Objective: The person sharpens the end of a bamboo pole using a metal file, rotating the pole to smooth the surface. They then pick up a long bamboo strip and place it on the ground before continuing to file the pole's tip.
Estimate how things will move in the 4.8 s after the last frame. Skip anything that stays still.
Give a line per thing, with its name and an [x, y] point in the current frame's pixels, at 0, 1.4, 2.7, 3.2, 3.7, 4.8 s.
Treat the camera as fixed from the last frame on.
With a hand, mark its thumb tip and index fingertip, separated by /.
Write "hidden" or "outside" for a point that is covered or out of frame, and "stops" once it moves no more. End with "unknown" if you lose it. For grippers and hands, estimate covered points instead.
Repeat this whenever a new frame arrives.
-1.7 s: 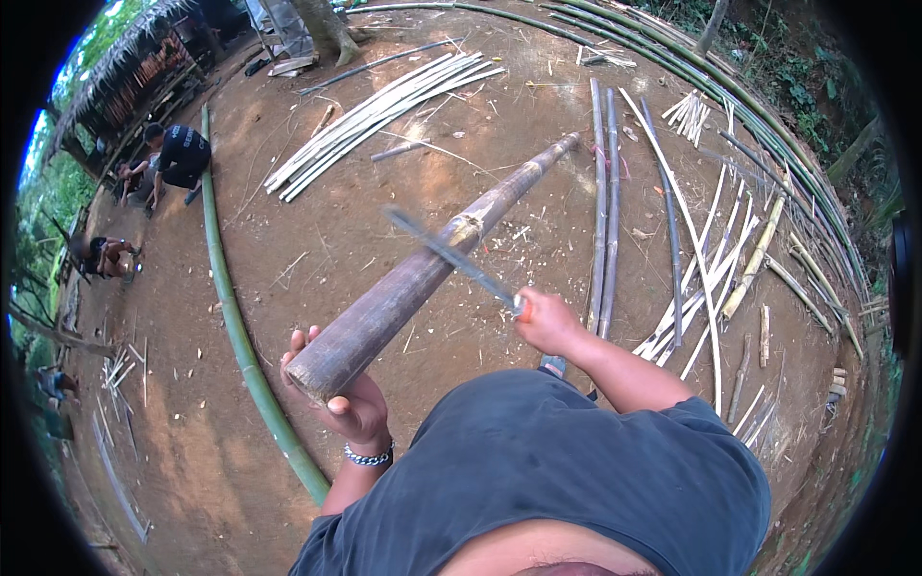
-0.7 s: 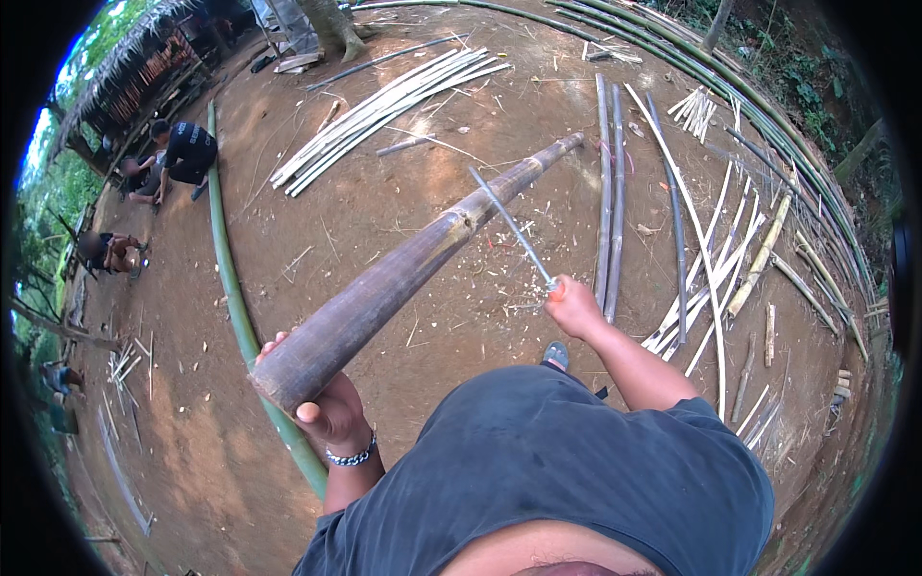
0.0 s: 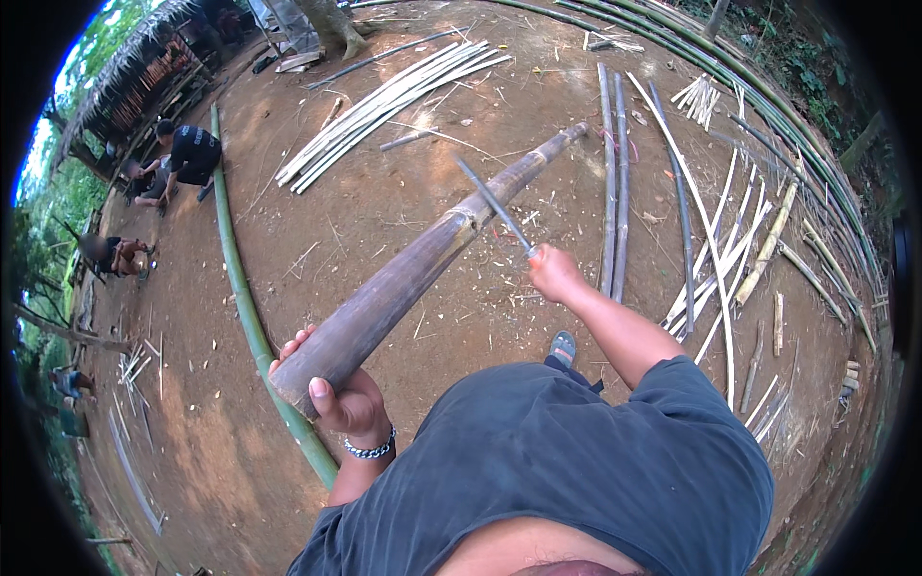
thick dark brown bamboo pole: [439, 243] [462, 240] [472, 248] [473, 241] [482, 243] [490, 241]
machete with orange handle: [504, 216] [479, 237] [519, 209] [495, 218] [456, 272] [519, 218]
left hand: [315, 387]/[276, 355] [343, 379]/[284, 333] [343, 375]/[298, 340] [344, 370]/[296, 335] [365, 394]/[309, 341] [342, 387]/[306, 333]
right hand: [529, 272]/[531, 266] [530, 282]/[534, 270] [537, 280]/[542, 271] [534, 277]/[538, 269] [538, 292]/[539, 282] [541, 284]/[545, 280]

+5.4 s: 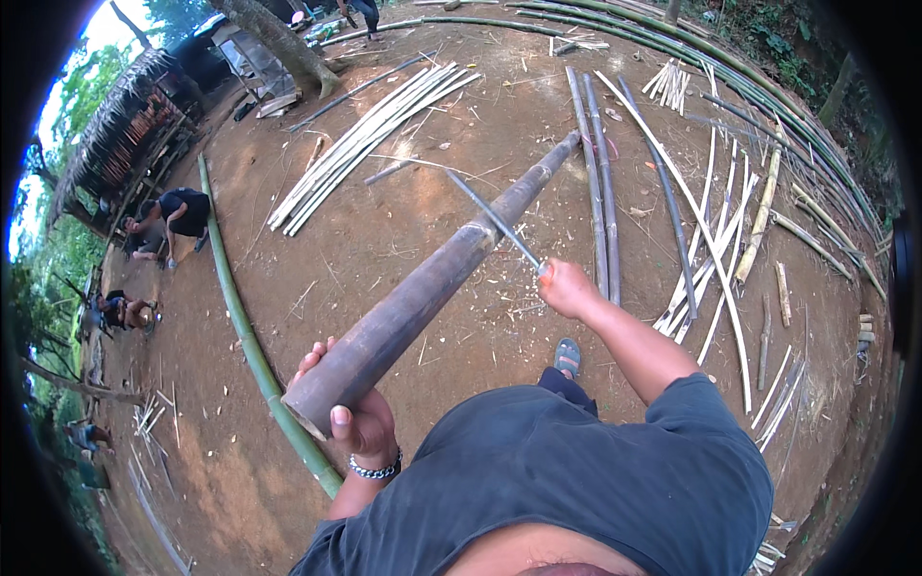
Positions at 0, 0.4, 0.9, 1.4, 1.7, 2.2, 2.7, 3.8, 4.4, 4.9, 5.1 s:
thick dark brown bamboo pole: [447, 266] [447, 270] [463, 262] [424, 238] [422, 253] [430, 261] [418, 262] [430, 275] [457, 272] [430, 296] [418, 301]
machete with orange handle: [506, 230] [466, 275] [519, 231] [562, 225] [442, 272] [501, 239] [459, 272] [467, 283] [509, 253] [489, 281] [571, 238]
left hand: [336, 410]/[296, 363] [352, 426]/[301, 364] [388, 441]/[319, 363] [300, 379]/[263, 318] [319, 352]/[274, 324] [324, 377]/[279, 336] [325, 378]/[281, 341] [377, 417]/[315, 365] [400, 440]/[343, 382] [410, 440]/[364, 384] [411, 422]/[368, 365]
right hand: [537, 291]/[540, 281] [538, 307]/[538, 296] [556, 298]/[558, 287] [564, 289]/[577, 282] [505, 324]/[513, 306] [521, 299]/[526, 290] [516, 307]/[519, 293] [538, 306]/[538, 294] [556, 297]/[556, 287] [553, 307]/[551, 293] [588, 291]/[591, 284]

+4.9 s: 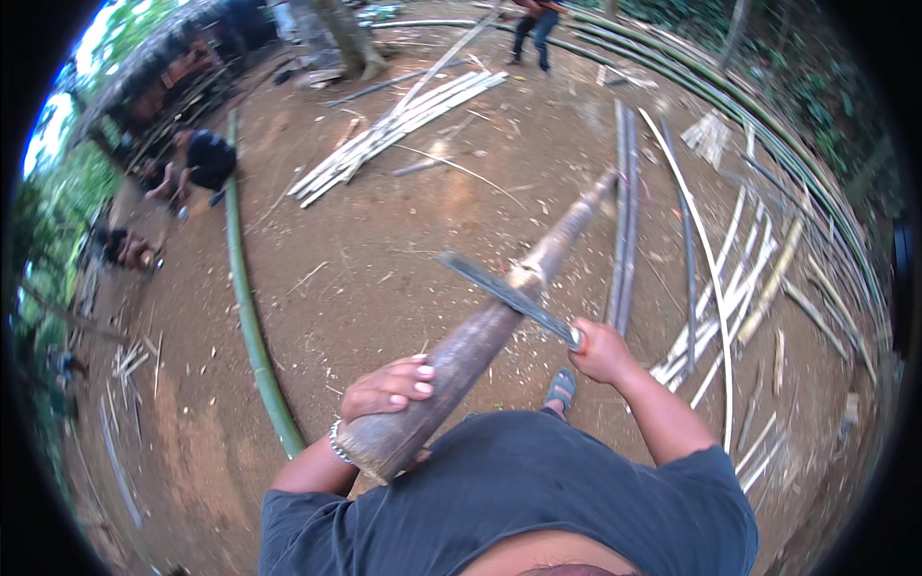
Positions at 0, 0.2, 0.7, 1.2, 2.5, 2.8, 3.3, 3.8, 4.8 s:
thick dark brown bamboo pole: [490, 323] [482, 328] [294, 353] [405, 309] [614, 268] [600, 270] [584, 240] [534, 170] [451, 190]
machete with orange handle: [524, 305] [607, 280] [618, 369] [631, 373] [655, 366] [660, 368] [650, 364] [639, 292] [602, 169]
left hand: [434, 460]/[405, 401] [439, 443]/[415, 383] [186, 441]/[160, 369] [154, 470]/[147, 376] [634, 539]/[489, 441] [657, 553]/[503, 459] [812, 431]/[554, 218] outside unknown
right hand: [580, 346]/[580, 331] [611, 335]/[616, 328] [624, 420]/[630, 417] [625, 421]/[630, 418] [668, 394]/[670, 389] [673, 397]/[673, 398] [660, 391]/[661, 391] [670, 372]/[671, 373] [596, 164]/[591, 173]

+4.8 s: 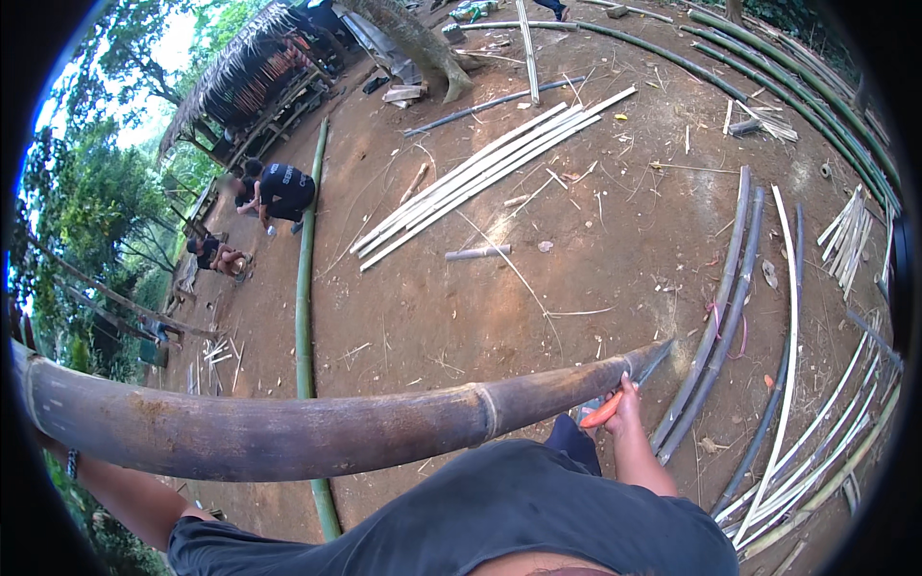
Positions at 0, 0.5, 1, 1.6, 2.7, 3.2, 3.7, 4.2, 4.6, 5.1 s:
thick dark brown bamboo pole: [382, 429] [406, 417] [372, 347] [343, 289] [290, 446] [277, 472] [286, 468] [283, 471] [282, 473] [289, 471]
machete with orange handle: [631, 383] [642, 372] [617, 266] [658, 368] [409, 400] [402, 406] [415, 399] [392, 418] [388, 415] [487, 402]
right hand: [623, 377]/[615, 384] [618, 366]/[615, 375] [600, 263]/[598, 278] [634, 377]/[640, 376] [440, 449]/[452, 438] [418, 463]/[433, 453] [442, 451]/[449, 441] [435, 461]/[442, 454] [437, 463]/[440, 454] [504, 457]/[515, 444]

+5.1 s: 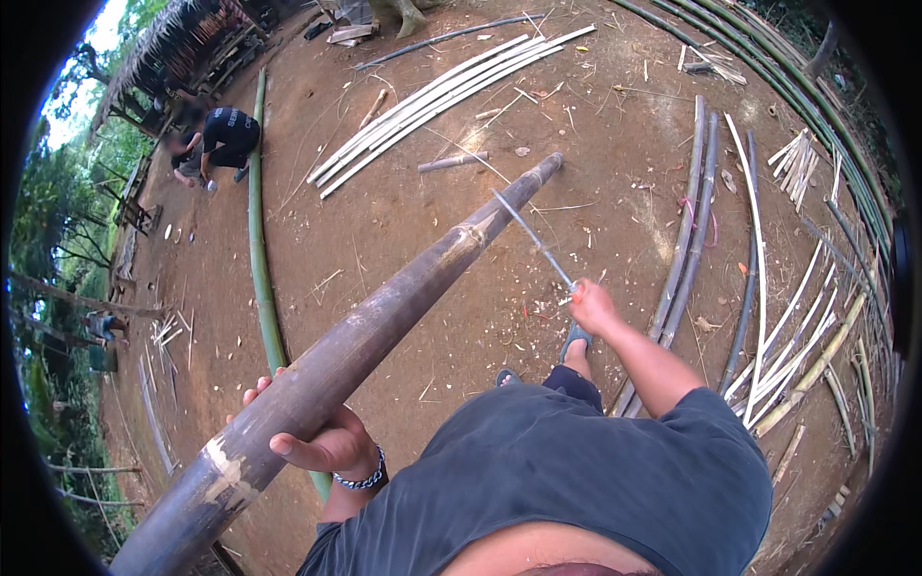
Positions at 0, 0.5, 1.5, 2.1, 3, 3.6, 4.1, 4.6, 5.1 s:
thick dark brown bamboo pole: [363, 334] [373, 343] [386, 345] [368, 321] [376, 324] [370, 324] [373, 329] [374, 331] [380, 313]
machete with orange handle: [542, 248] [483, 254] [507, 242] [512, 222] [501, 232] [479, 252] [484, 254] [482, 258] [483, 246]
left hand: [271, 445]/[235, 402] [297, 475]/[231, 422] [333, 500]/[249, 416] [286, 474]/[231, 380] [289, 437]/[247, 363] [285, 437]/[239, 373] [286, 415]/[251, 363] [305, 438]/[248, 369] [301, 462]/[239, 360]
right hand: [571, 304]/[575, 291] [539, 293]/[540, 281] [548, 297]/[547, 283] [549, 283]/[551, 270] [535, 294]/[538, 282] [531, 291]/[533, 275] [530, 291]/[533, 277] [534, 290]/[535, 276] [540, 284]/[541, 269]

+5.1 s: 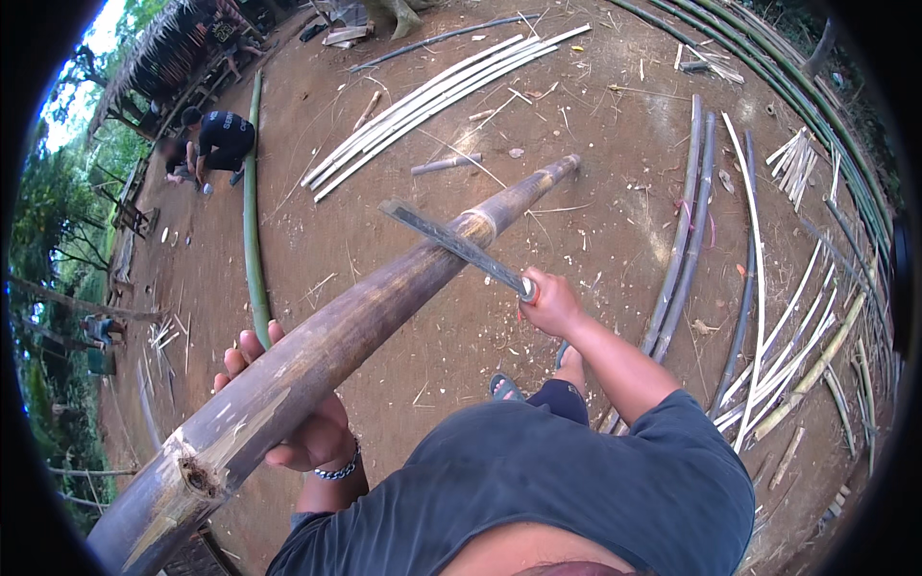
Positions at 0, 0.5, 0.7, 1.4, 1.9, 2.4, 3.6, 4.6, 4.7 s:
thick dark brown bamboo pole: [351, 327] [357, 325] [355, 313] [373, 323] [376, 332] [375, 333] [416, 343] [274, 397] [224, 366]
machete with orange handle: [468, 252] [470, 249] [473, 246] [487, 235] [487, 246] [484, 247] [521, 237] [599, 307] [602, 323]
left hand: [273, 475]/[216, 373] [269, 473]/[217, 375] [258, 464]/[208, 361] [275, 440]/[229, 367] [286, 444]/[233, 363] [281, 440]/[237, 366] [341, 489]/[269, 394] [276, 451]/[224, 361] [143, 451]/[117, 353]
right hand: [527, 291]/[528, 275] [526, 292]/[528, 279] [528, 288]/[531, 275] [531, 286]/[535, 274] [539, 291]/[543, 280] [537, 296]/[540, 283] [559, 294]/[563, 282] [589, 344]/[594, 344] [596, 366]/[602, 366]

